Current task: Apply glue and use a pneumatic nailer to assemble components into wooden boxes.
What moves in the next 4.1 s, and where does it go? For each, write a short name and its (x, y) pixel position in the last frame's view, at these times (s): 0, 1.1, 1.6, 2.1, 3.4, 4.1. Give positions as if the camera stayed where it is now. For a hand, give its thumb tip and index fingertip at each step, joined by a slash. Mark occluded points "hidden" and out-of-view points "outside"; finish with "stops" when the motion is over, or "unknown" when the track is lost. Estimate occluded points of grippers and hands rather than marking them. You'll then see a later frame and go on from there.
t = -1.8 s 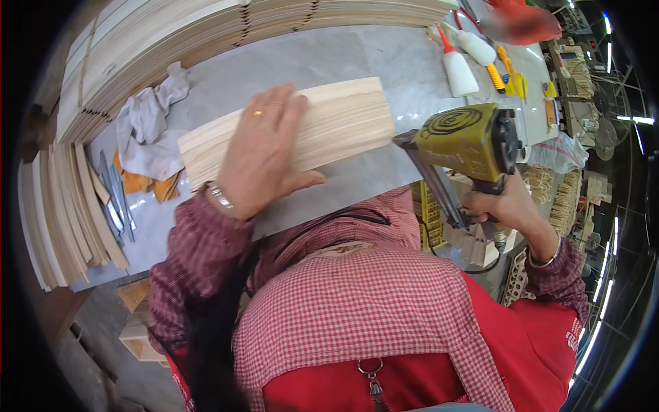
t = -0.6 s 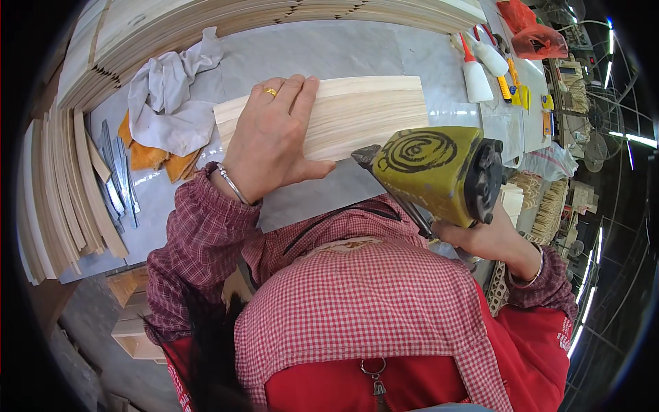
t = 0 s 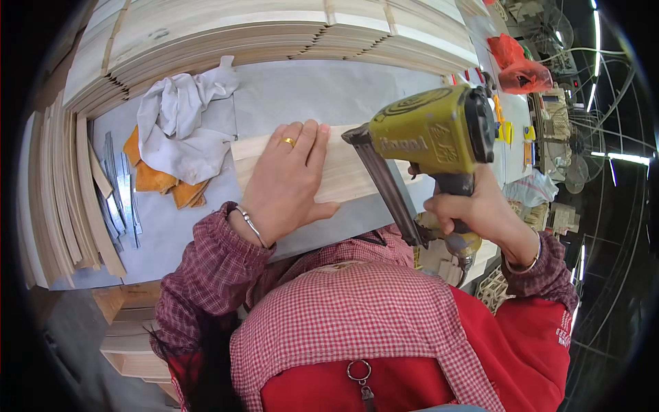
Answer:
long wooden box: (321, 165) (316, 169) (309, 165) (312, 166) (290, 159) (287, 157)
yellow-green pneumatic nailer: (432, 144) (401, 100) (338, 98) (336, 108) (373, 178) (360, 192)
left hand: (332, 199)/(328, 127) (337, 199)/(304, 152) (342, 198)/(312, 155) (346, 201)/(317, 161) (333, 228)/(333, 215) (329, 227)/(332, 219)
right hand: (436, 209)/(425, 186) (426, 167)/(411, 139) (379, 155)/(358, 117) (385, 164)/(356, 126) (404, 217)/(395, 191) (405, 227)/(405, 203)

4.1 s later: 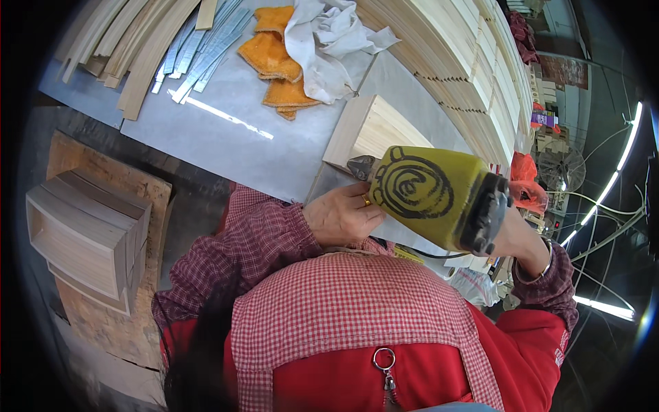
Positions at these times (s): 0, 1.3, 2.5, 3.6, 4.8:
long wooden box: (379, 139) (391, 156) (299, 52) (174, 240) (75, 249)
yellow-green pneumatic nailer: (435, 198) (477, 248) (473, 231) hidden hidden
left hand: (374, 215)/(382, 210) (374, 190)/(418, 146) (277, 78)/(257, 40) (168, 286)/(126, 255) (72, 272)/(70, 264)
right hand: (454, 239)/(464, 220) (449, 256)/(461, 250) (460, 235)/(456, 236) (296, 293)/(263, 247) (342, 277)/(332, 266)

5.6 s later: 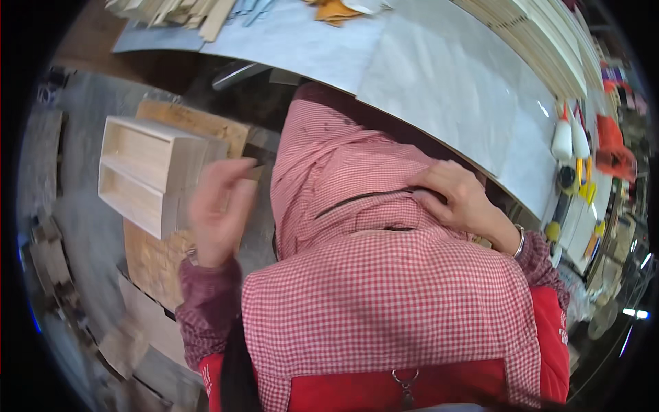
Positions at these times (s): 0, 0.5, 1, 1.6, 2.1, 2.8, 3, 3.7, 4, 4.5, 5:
stack of long grooved boards: (535, 41) (535, 41) (535, 41) (535, 41) (535, 41) (535, 41) outside outside (416, 10) outside outside
left hand: (240, 194)/(240, 171) (375, 248)/(380, 234) (371, 189)/(367, 186) (412, 258)/(444, 222) unknown
right hand: (416, 198)/(410, 183) (438, 253)/(435, 237) (438, 197)/(434, 190) (461, 176)/(455, 172) (451, 179)/(443, 173) (596, 139)/(588, 132) (592, 121)/(582, 116) (589, 95)/(570, 84) (591, 88)/(570, 79) (587, 84)/(567, 76) (586, 68)/(570, 60)

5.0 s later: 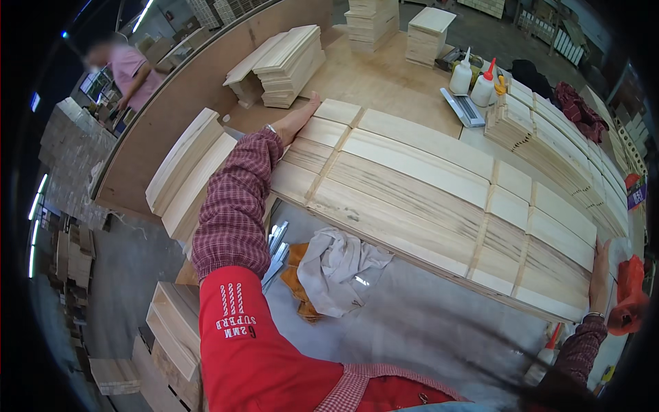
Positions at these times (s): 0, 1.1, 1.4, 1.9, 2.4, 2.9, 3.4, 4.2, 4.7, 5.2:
stack of long grooved boards: (441, 206) (427, 202) stops
glue bottle with white nozzle: (569, 340) (569, 340) (567, 341) (579, 340) (549, 322) (561, 196) (436, 68) (309, 113) (296, 120) (293, 120)
left hand: (315, 94)/(327, 108) (277, 100)/(279, 95) (314, 175)/(320, 150) (442, 325)/(465, 300) (541, 340)/(551, 297) (491, 222)/(498, 167) (432, 150)/(410, 126) (442, 152)/(427, 135) (440, 141)/(423, 121) (441, 147)/(424, 125)
right hand: (607, 240)/(592, 233) (577, 323)/(582, 312) (561, 349)/(575, 334) (564, 351)/(584, 336) (532, 344)/(564, 310) (586, 208)/(550, 187) (459, 37)/(444, 53) (294, 94)/(314, 91) (276, 105)/(298, 103) (273, 109)/(297, 102)

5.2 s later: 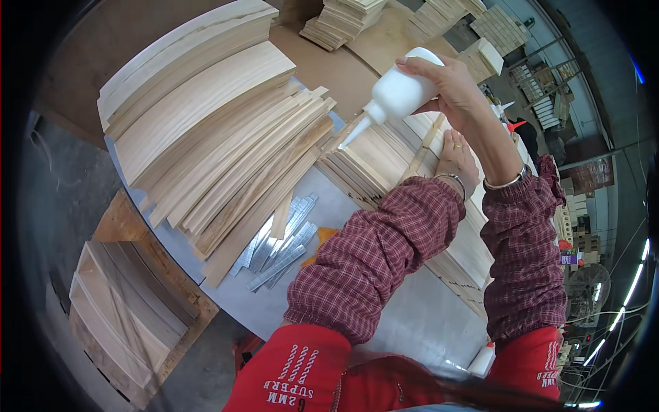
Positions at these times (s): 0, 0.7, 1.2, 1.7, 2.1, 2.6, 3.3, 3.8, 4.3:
glue bottle with white nozzle: (404, 88) (423, 72) (435, 68) (438, 66) (447, 64) (452, 62) (480, 77) (496, 148) (479, 139)
left hand: (473, 173)/(464, 145) (472, 177)/(462, 147) (473, 178)/(461, 149) (472, 176)/(461, 150) (472, 177)/(460, 149) (471, 177)/(461, 148) (469, 177)/(460, 147) (463, 186)/(454, 153) unknown
right hand: (400, 64)/(404, 68) (415, 52)/(424, 56) (433, 49)/(441, 54) (436, 47)/(445, 54) (446, 48)/(457, 52) (453, 45)/(466, 51) (493, 68)/(493, 77) (513, 147)/(501, 144) (492, 132)/(492, 143)

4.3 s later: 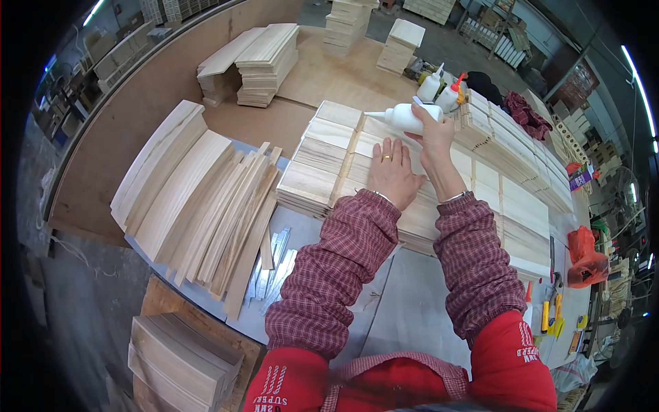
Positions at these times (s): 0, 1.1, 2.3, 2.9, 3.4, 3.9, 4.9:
glue bottle with white nozzle: (412, 117) (399, 151) (389, 195) (496, 201) (508, 183) (500, 177) (502, 232)
right hand: (417, 106)/(429, 114) (400, 142)/(422, 150) (388, 192)/(419, 190) (514, 209)/(494, 195) (519, 178)/(513, 183) (508, 171)/(508, 180) (510, 231)/(513, 235)

